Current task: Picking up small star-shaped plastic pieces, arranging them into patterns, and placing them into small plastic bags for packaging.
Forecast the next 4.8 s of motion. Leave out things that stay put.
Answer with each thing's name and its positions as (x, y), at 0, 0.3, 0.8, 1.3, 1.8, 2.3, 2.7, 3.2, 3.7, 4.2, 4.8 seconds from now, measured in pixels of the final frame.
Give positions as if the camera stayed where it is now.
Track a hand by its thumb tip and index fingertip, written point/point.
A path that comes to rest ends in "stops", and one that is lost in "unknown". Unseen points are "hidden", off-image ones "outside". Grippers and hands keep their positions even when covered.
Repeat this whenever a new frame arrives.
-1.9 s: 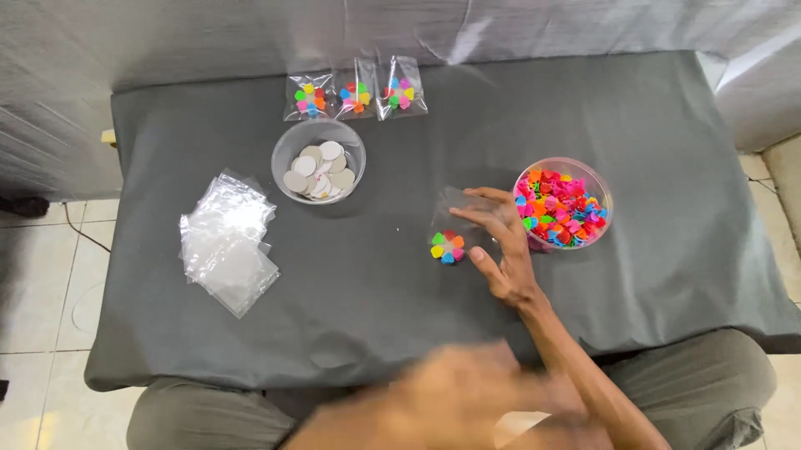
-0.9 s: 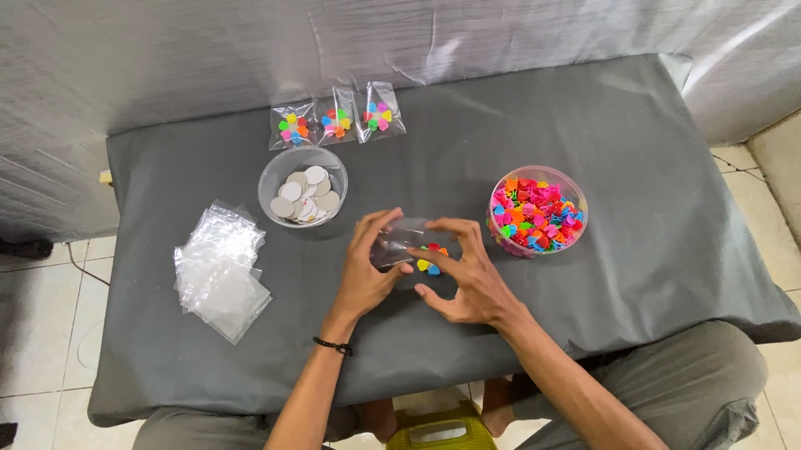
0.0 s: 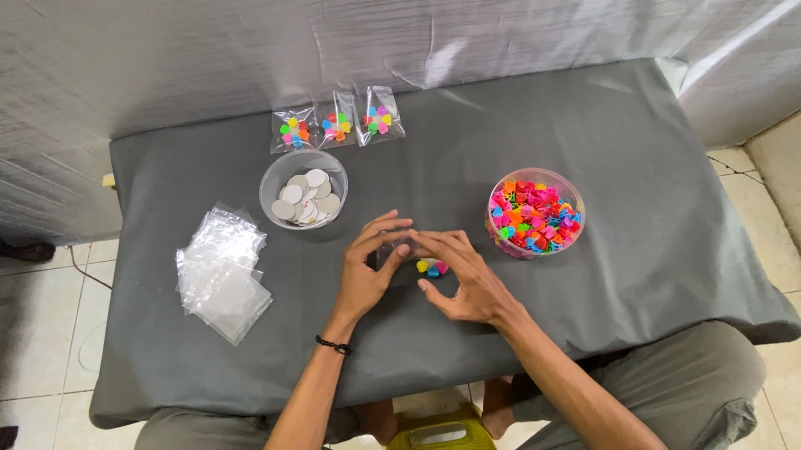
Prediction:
small clear plastic bag: (398, 245) (371, 232) (368, 232) (398, 247) (404, 252) (408, 246) (407, 260) (408, 264) (408, 264) (405, 264) (407, 257)
multicolored flower of plastic pieces: (433, 262) (433, 262) (432, 258) (440, 236) (434, 243) (442, 237) (443, 240) (439, 239) (437, 244) (435, 253) (435, 243)
left hand: (409, 246)/(415, 233) (377, 228)/(384, 216) (368, 223)/(376, 205) (405, 239)/(405, 213) (400, 237)/(405, 219) (416, 256)/(391, 207) (419, 260)/(394, 210) (406, 244)/(403, 252) (411, 244)/(407, 258) (409, 241)/(401, 266) (424, 255)/(420, 242)
right hand: (421, 280)/(408, 238) (422, 266)/(416, 226) (420, 270)/(415, 241) (429, 252)/(429, 215) (424, 257)/(421, 229) (429, 250)/(434, 220) (427, 254)/(440, 232) (434, 246)/(434, 235) (430, 255)/(437, 225) (429, 259)/(431, 232) (436, 244)/(430, 228)

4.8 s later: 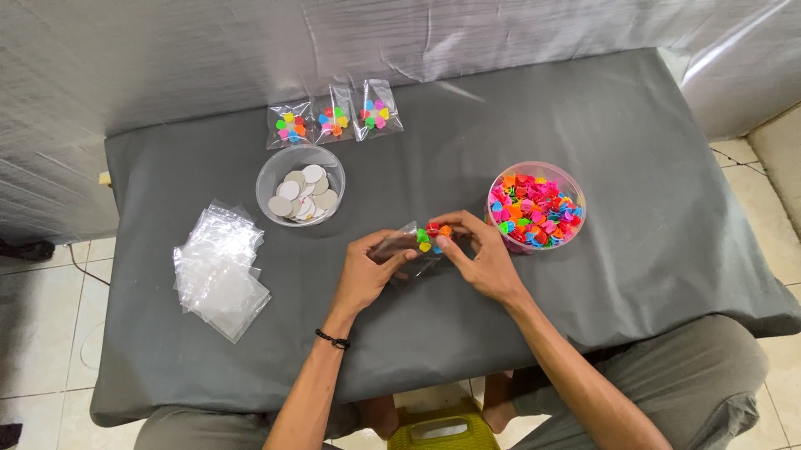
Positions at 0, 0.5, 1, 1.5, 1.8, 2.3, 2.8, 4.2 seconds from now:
multicolored flower of plastic pieces: (433, 238) (429, 240) (416, 248) (406, 255) (404, 256) (404, 252) (401, 253) (412, 242)
left hand: (422, 250)/(418, 236) (421, 252)/(418, 235) (427, 257)/(423, 240) (420, 252)/(416, 235) (415, 243)/(415, 228) (424, 264)/(413, 225) (421, 255)/(412, 226) (404, 241)/(390, 219)
right hand: (435, 239)/(428, 223) (427, 247)/(423, 222) (426, 244)/(421, 237) (424, 255)/(418, 250) (422, 258)/(423, 244) (425, 253)/(425, 258) (423, 260)/(435, 226) (425, 251)/(429, 216)

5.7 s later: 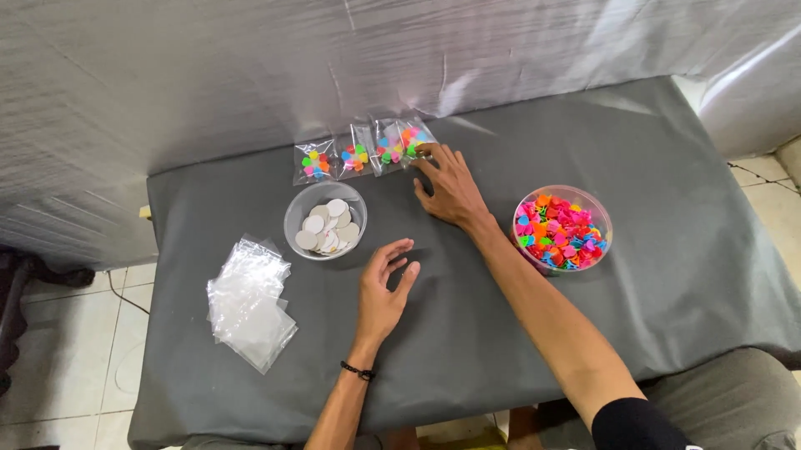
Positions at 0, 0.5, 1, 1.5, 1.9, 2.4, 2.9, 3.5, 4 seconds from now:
small clear plastic bag: (412, 138) (424, 133) (429, 134) (432, 134) (433, 134) (436, 158) (432, 173) (424, 167) (432, 171)
multicolored flower of plastic pieces: (413, 140) (424, 139) (428, 140) (430, 136) (433, 136) (436, 158) (429, 172) (423, 169) (433, 174)
left hand: (417, 264)/(408, 244) (420, 267)/(415, 248) (444, 210)/(422, 187) (429, 183)/(399, 165) (428, 183)/(397, 170) (424, 183)/(400, 165) (420, 171)/(411, 157) (409, 157)/(415, 153) (430, 162)/(419, 144)
right hand: (420, 180)/(413, 167) (420, 176)/(420, 161) (436, 167)/(432, 157) (438, 168)/(430, 157) (438, 169)/(431, 155) (439, 161)/(456, 133) (447, 157)/(459, 127) (433, 152)/(441, 132) (431, 156)/(428, 156)

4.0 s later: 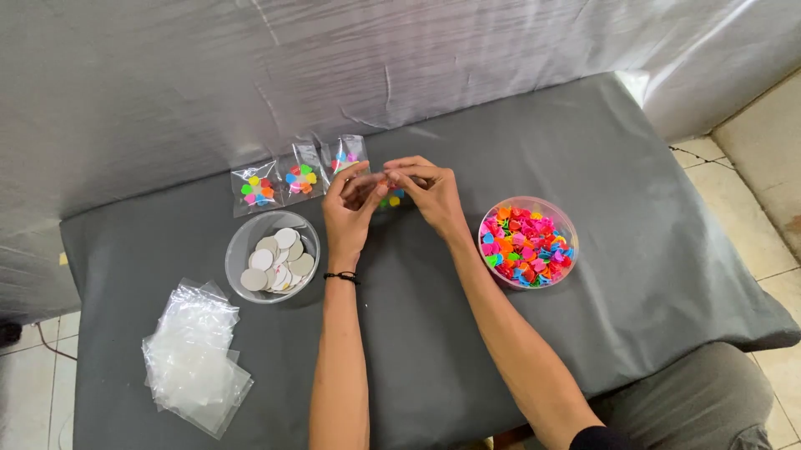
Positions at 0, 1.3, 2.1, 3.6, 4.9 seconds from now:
small clear plastic bag: (388, 190) (394, 184) (386, 185) (385, 191) (389, 145)
multicolored flower of plastic pieces: (389, 194) (394, 186) (385, 186) (383, 192) (387, 145)
left hand: (385, 182)/(371, 162) (367, 176)/(366, 166) (366, 176)/(360, 163) (358, 173)/(360, 169) (365, 179)/(366, 170)
right hand: (385, 174)/(382, 174) (404, 159)/(415, 140) (397, 167)/(394, 162) (392, 169)/(391, 160) (424, 178)/(415, 166)

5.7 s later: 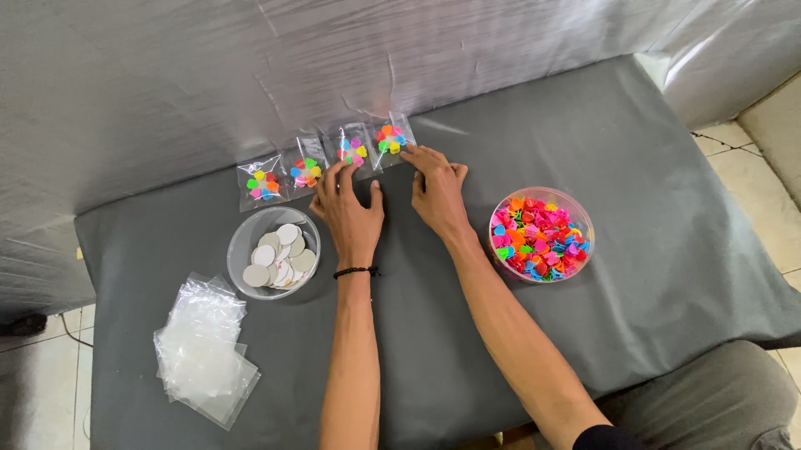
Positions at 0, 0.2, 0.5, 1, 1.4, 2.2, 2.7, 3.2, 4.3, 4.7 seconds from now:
gray cardboard disc: hidden hidden hidden hidden hidden (272, 254) (294, 339) (364, 311) (410, 308) (411, 309)
left hand: (373, 184)/(360, 167) (377, 186)/(366, 168) (383, 180)/(368, 159) (363, 183)/(369, 171) (299, 200)/(305, 186) (276, 265)/(273, 251) (286, 326)/(279, 318) (354, 313)/(360, 305) (409, 316)/(407, 300) (410, 316)/(408, 302)
right hand: (420, 177)/(401, 162) (422, 176)/(403, 154) (422, 175)/(406, 149) (422, 161)/(407, 121) (506, 204)/(486, 174) (527, 262)/(520, 241) (535, 241)/(529, 235) (525, 273)/(515, 227) (529, 243)/(526, 236) (528, 244)/(522, 234)

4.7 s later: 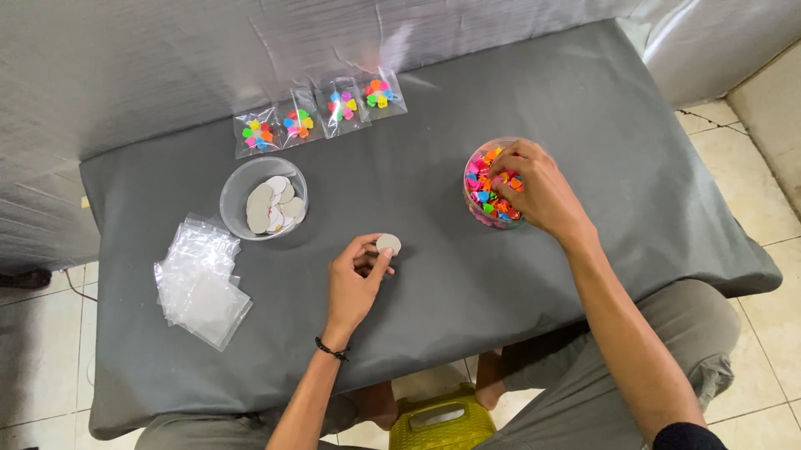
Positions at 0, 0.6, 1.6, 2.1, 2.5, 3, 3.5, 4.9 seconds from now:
small pink plastic piece: hidden (424, 218) (404, 232) (401, 238) (399, 240) (389, 232) (392, 234) (381, 236)
left hand: (387, 251)/(386, 240) (397, 251)/(397, 245) (395, 253)/(399, 251) (396, 253)/(401, 252) (397, 254)/(401, 253) (389, 249)/(390, 234) (391, 248)/(397, 242) (384, 246)/(383, 233)
right hand: (498, 190)/(492, 180) (421, 220)/(422, 212) (405, 235)/(396, 227) (400, 242)/(396, 238) (400, 241)/(392, 236) (519, 175)/(511, 169) (503, 207)/(494, 187) (483, 206)/(473, 183)

